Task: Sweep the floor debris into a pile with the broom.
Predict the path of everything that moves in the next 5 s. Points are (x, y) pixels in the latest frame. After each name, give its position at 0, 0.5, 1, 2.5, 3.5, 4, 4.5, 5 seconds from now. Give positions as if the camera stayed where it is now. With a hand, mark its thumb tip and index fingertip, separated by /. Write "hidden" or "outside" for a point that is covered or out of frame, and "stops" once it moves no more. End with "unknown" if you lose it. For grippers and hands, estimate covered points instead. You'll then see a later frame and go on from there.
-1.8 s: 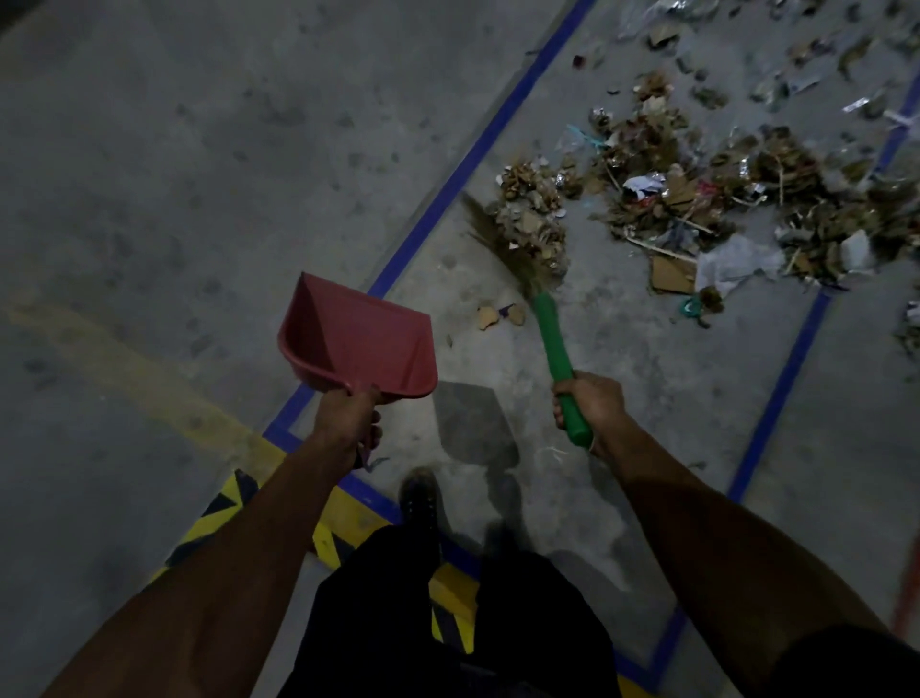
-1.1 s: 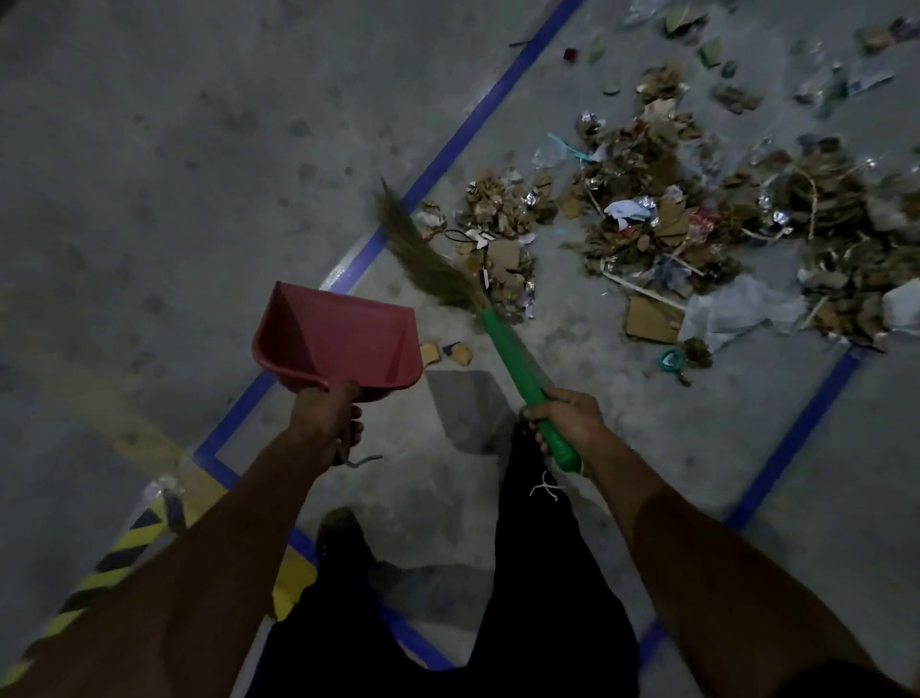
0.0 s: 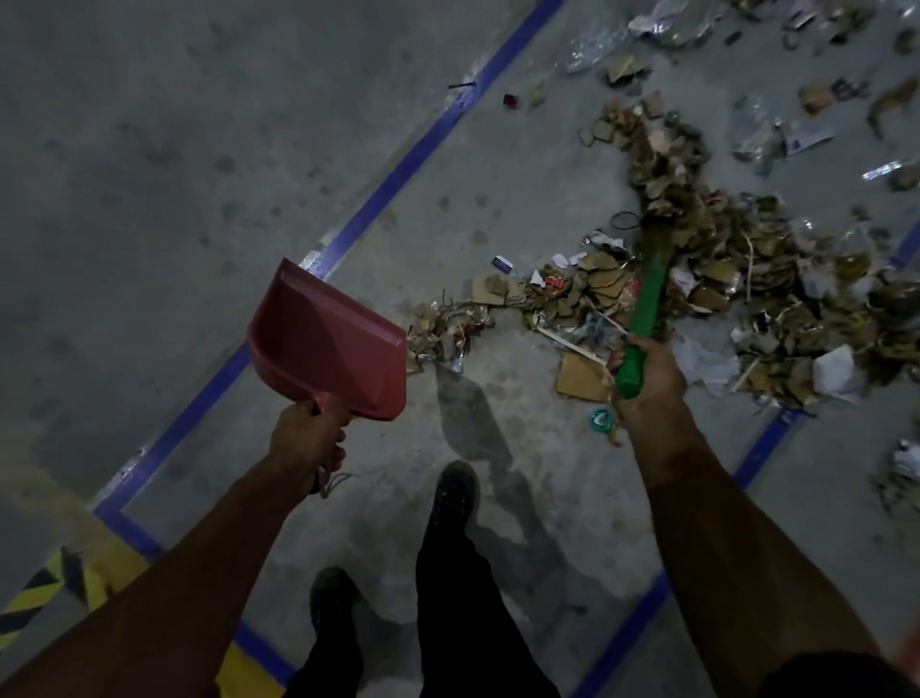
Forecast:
red plastic dustpan: (328, 348) (315, 371) (245, 444) (64, 646) (334, 506) (513, 390) (564, 371) (600, 349)
grass broom with green handle: (654, 273) (569, 300) (528, 380) (266, 676) (558, 449) (776, 316) (772, 332) (879, 302)
pile of cardboard, paper and plastic scraps: (704, 273) (712, 276) (706, 370) (548, 548) (806, 467) outside outside outside
left hand: (345, 409)/(345, 418) (331, 434)/(332, 445) (270, 504)/(275, 514) (119, 696)/(129, 697) (354, 554)/(360, 574) (528, 439)/(530, 461) (581, 426)/(579, 441) (617, 409)/(610, 421)
right hand: (619, 344)/(620, 344) (557, 401)/(561, 388) (508, 498)/(515, 473) outside (586, 565)/(585, 540) (758, 398)/(765, 398) (767, 437)/(756, 430) (847, 373)/(849, 373)

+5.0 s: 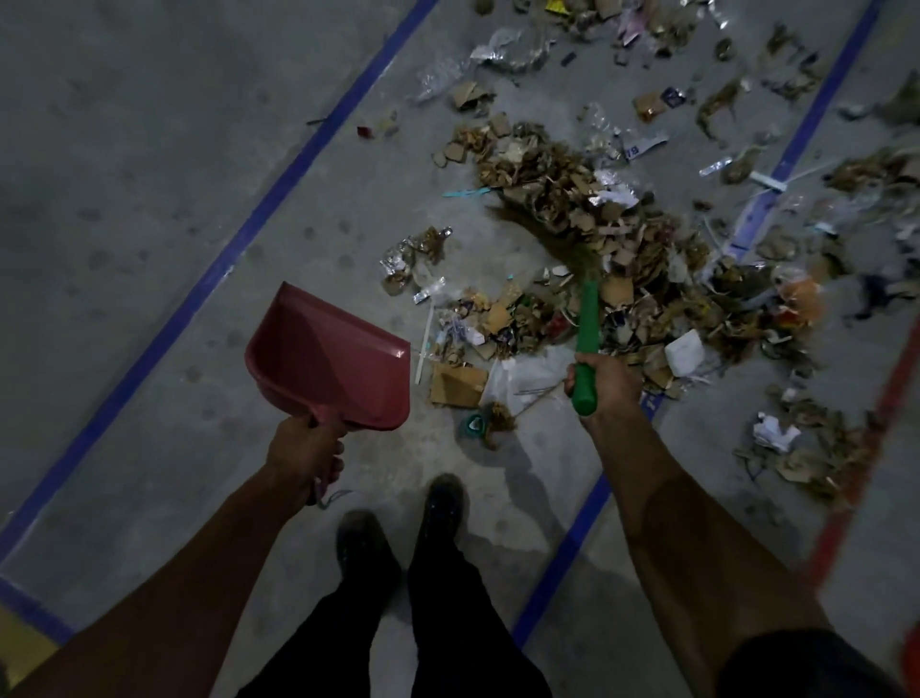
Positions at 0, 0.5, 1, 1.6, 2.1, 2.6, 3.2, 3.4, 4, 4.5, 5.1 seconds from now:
red plastic dustpan: (328, 364) (363, 299) (432, 233) (601, 223) (658, 195) (667, 194) (563, 299) (516, 352) (365, 652) outside (318, 695)
grass broom with green handle: (588, 295) (556, 308) (587, 268) (739, 256) (873, 207) outside (825, 388) (773, 436) (572, 647) outside (490, 647)
pile of cardboard, paper and plastic scraps: (611, 266) (610, 220) (676, 137) (878, 160) outside outside (744, 270) (744, 270) (744, 270) (744, 270) (736, 405)
left hand: (347, 418)/(347, 430) (387, 360)/(380, 363) (444, 293)/(435, 296) (614, 274)/(617, 285) (665, 241)/(665, 252) (675, 245)/(678, 254) (570, 373)/(565, 386) (530, 428)/(521, 433) outside outside outside
right hand: (573, 362)/(577, 362) (563, 397)/(561, 392) (573, 345)/(572, 348) (726, 331)/(723, 330) (830, 262)/(849, 259) (895, 263)/(915, 260) (755, 487)/(756, 471) (723, 562)/(740, 518) outside outside outside

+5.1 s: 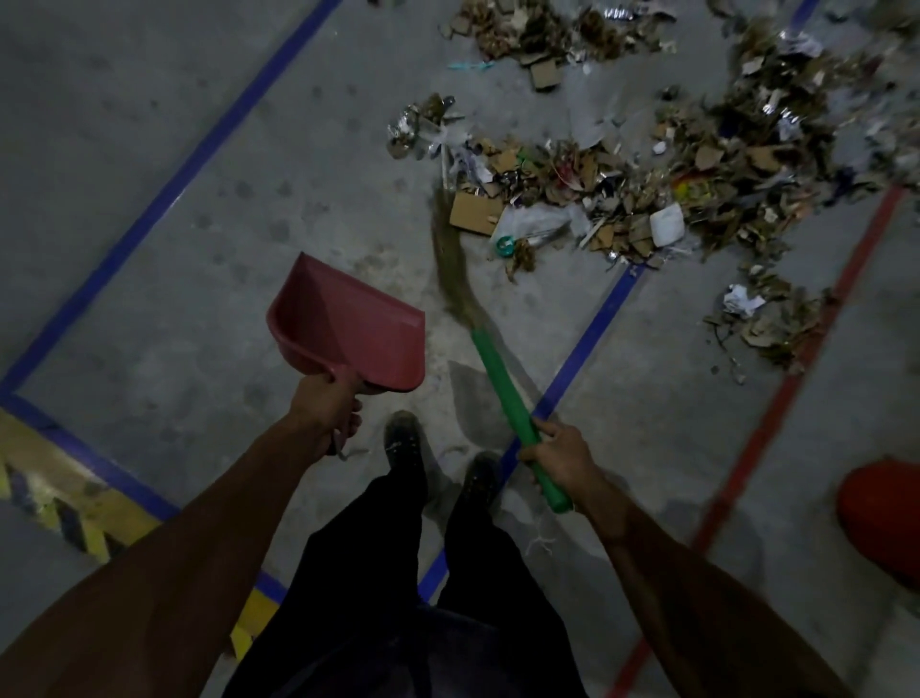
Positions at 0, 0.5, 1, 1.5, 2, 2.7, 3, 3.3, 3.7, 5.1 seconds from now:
red plastic dustpan: (346, 330) (360, 294) (467, 252) (642, 183) (688, 170) (713, 169) (704, 200) (642, 273) (503, 327) (408, 135)
grass broom with green handle: (486, 348) (572, 278) (620, 268) (769, 190) (846, 161) (913, 169) outside (911, 268) (712, 265) (516, 107)
pile of cardboard, paper and plastic scraps: (704, 173) (702, 153) (741, 146) (796, 121) (817, 118) (901, 129) (863, 156) (863, 156) (863, 156) (769, 25)
left hand: (372, 380)/(369, 391) (375, 341)/(383, 356) (476, 291)/(484, 311) (656, 230)/(659, 239) (688, 213)/(702, 221) (725, 222)/(723, 227) (709, 262)/(711, 264) (649, 335)/(656, 342) (542, 377)/(536, 389) (448, 192)/(454, 192)
right hand: (517, 458)/(528, 422) (557, 364)/(567, 348) (619, 356)/(619, 341) (759, 259)/(758, 254) (813, 218)/(826, 212) (866, 231)/(873, 224) (893, 265)/(903, 262) (870, 317)/(884, 321) (687, 371)/(697, 371) (542, 205)/(548, 208)

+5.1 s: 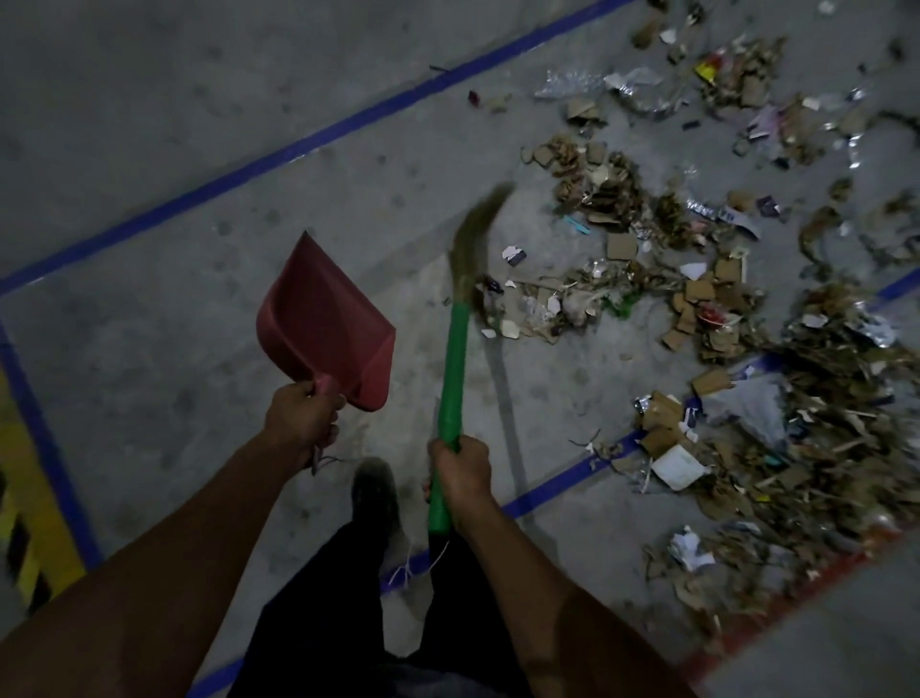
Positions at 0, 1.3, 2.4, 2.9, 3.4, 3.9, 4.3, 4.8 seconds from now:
red plastic dustpan: (325, 330) (344, 276) (431, 287) (587, 312) (703, 309) (747, 338) (749, 351) (687, 384)
grass broom with green handle: (457, 338) (480, 377) (556, 372) (721, 373) (832, 383) (899, 458) outside (878, 551)
pile of cardboard, paper and plastic scraps: (762, 374) (729, 366) (813, 393) (909, 403) outside outside outside (816, 424)
left hand: (339, 397)/(342, 403) (336, 321)/(331, 333) (408, 333)/(403, 345) (573, 354)/(570, 368) (677, 356)/(683, 360) (717, 382)/(719, 385) (718, 394)/(715, 395) (642, 434)/(637, 432)
right hand: (432, 447)/(433, 456) (443, 483)/(440, 493) (507, 478)/(507, 483) (684, 441)/(688, 449) (771, 420)/(775, 425) (838, 465)/(844, 471) (873, 503)/(884, 511) (808, 584)/(811, 592)

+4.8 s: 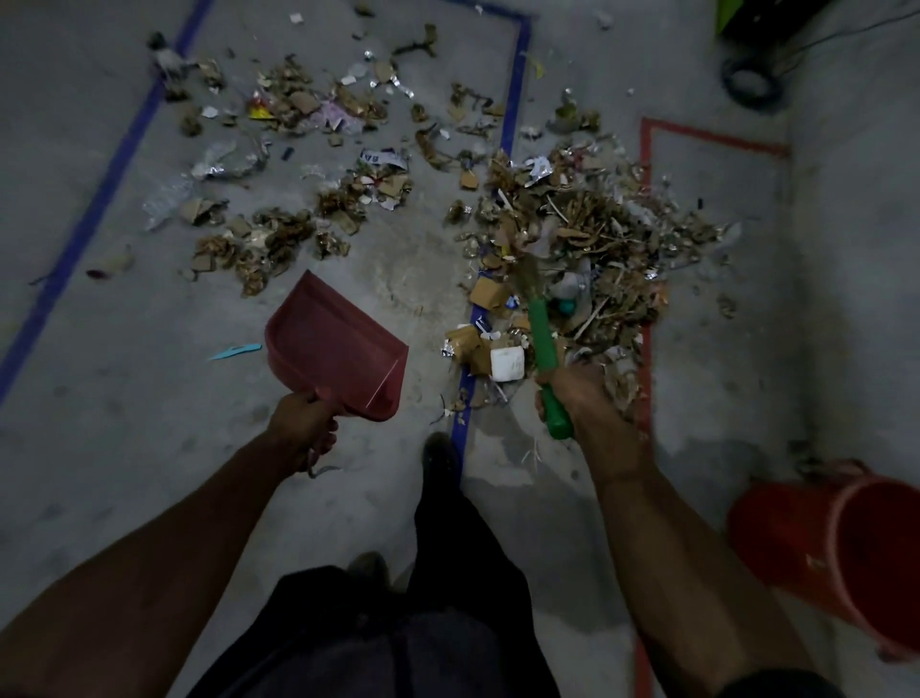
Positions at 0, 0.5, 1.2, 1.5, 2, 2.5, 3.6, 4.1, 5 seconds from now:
red plastic dustpan: (335, 351) (196, 507) outside outside outside outside outside outside outside
grass broom with green handle: (540, 324) (460, 482) (186, 568) outside outside outside outside outside outside
pile of cardboard, paper and plastic scraps: (575, 252) (575, 252) (575, 252) (575, 252) (575, 252) (575, 252) (575, 252) outside outside
left hand: (346, 410)/(342, 412) (231, 573)/(216, 591) outside outside outside outside outside outside outside
right hand: (535, 381)/(543, 382) (475, 559)/(472, 567) (207, 683)/(234, 676) outside outside outside outside outside outside

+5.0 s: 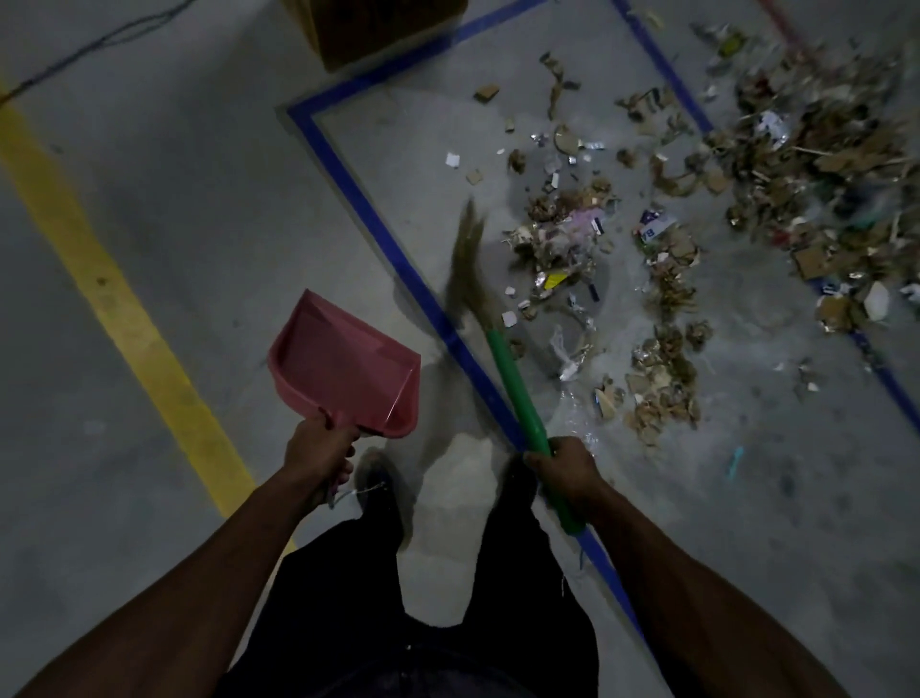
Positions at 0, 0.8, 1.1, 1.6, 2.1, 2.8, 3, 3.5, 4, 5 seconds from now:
red plastic dustpan: (345, 368) (549, 283) (559, 280) (585, 322) (587, 346) (545, 296) (512, 253) (465, 124) (466, 56) outside
grass broom with green handle: (505, 360) (688, 241) (654, 284) (714, 283) (684, 388) (674, 247) (612, 230) (590, 117) (564, 48) outside
pile of cardboard, paper and plastic scraps: (762, 209) (774, 190) (789, 189) (789, 189) (789, 189) (789, 189) (789, 189) (783, 59) (749, 148) (749, 148)
left hand: (360, 431)/(354, 433) (562, 327)/(560, 337) (581, 323)/(572, 338) (618, 375)/(598, 375) (620, 397)/(609, 399) (579, 348)/(572, 348) (543, 299)/(535, 305) (491, 170)/(484, 171) (477, 96)/(481, 107) outside
right hand: (531, 460)/(534, 459) (693, 313)/(700, 318) (702, 377)/(699, 375) (740, 359)/(739, 361) (754, 449)/(753, 446) (715, 342)/(704, 331) (659, 315)/(660, 316) (607, 179)/(608, 185) (575, 129)/(574, 130) (597, 50)/(597, 60)

